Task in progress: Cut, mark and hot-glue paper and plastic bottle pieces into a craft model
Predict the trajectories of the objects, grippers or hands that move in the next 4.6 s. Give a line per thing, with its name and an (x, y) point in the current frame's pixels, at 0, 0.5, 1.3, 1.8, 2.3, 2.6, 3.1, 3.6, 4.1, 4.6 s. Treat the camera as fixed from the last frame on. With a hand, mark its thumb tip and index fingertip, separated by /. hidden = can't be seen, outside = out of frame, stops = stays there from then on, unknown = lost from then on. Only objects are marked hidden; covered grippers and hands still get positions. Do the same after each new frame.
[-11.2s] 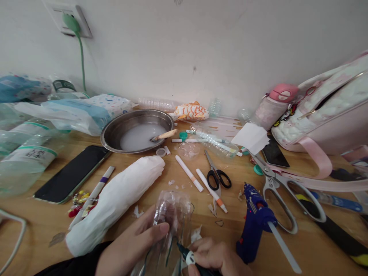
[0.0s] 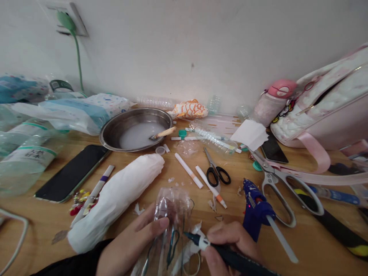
clear plastic bottle piece: (167, 234) (162, 232) (155, 228) (155, 229) (156, 229) (156, 229) (157, 226) (153, 242) (154, 235) (155, 236)
dark green acrylic marker: hidden (237, 236) (221, 212) (217, 212) (220, 207) (227, 218) (225, 240) (216, 273) (301, 159) (263, 146)

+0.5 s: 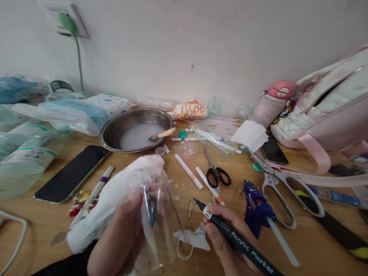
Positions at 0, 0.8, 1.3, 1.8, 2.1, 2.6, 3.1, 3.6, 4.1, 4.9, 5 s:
clear plastic bottle piece: (161, 233) (154, 230) (154, 231) (155, 230) (155, 230) (156, 228) (152, 244) (153, 237) (154, 237) (221, 272) (243, 269)
dark green acrylic marker: (237, 238) (221, 212) (217, 213) (220, 207) (226, 219) (224, 241) (215, 260) (293, 156) (260, 146) (265, 150) (265, 150)
blue hot glue gun: (256, 209) (256, 209) (256, 209) (256, 209) (256, 209) (256, 209) (256, 209) (256, 209) (256, 209) (252, 203) (259, 201)
right hand: (210, 223)/(210, 213) (219, 219)/(196, 228) (216, 223)/(198, 231) (218, 218)/(205, 228) (209, 227)/(209, 231) (204, 215)/(203, 244) (194, 241)/outside (275, 166)/(275, 162) (266, 158)/(269, 164) (247, 211)/(254, 231) (253, 213)/(258, 231)

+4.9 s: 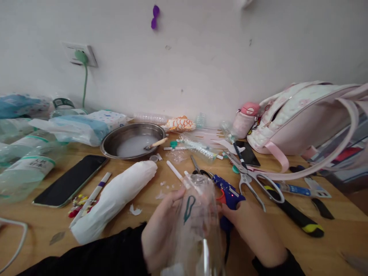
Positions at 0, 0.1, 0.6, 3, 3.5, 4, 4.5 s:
clear plastic bottle piece: (197, 226) (211, 223) (210, 192) (132, 231) (162, 220) (175, 202) (172, 203)
blue hot glue gun: (229, 195) (234, 192) (240, 194) (235, 179) (233, 177) stops
left hand: (187, 189)/(213, 199) (194, 182)/(220, 194) (191, 166)/(212, 175) (132, 211)/(143, 210) (164, 196)/(177, 203) (170, 184)/(180, 183) (166, 185)/(176, 183)
right hand: (224, 200)/(231, 217) (228, 200)/(233, 216) (234, 206)/(239, 213) (232, 190)/(240, 187) (229, 197)/(240, 209) (201, 175)/(206, 181) (198, 174)/(202, 180)

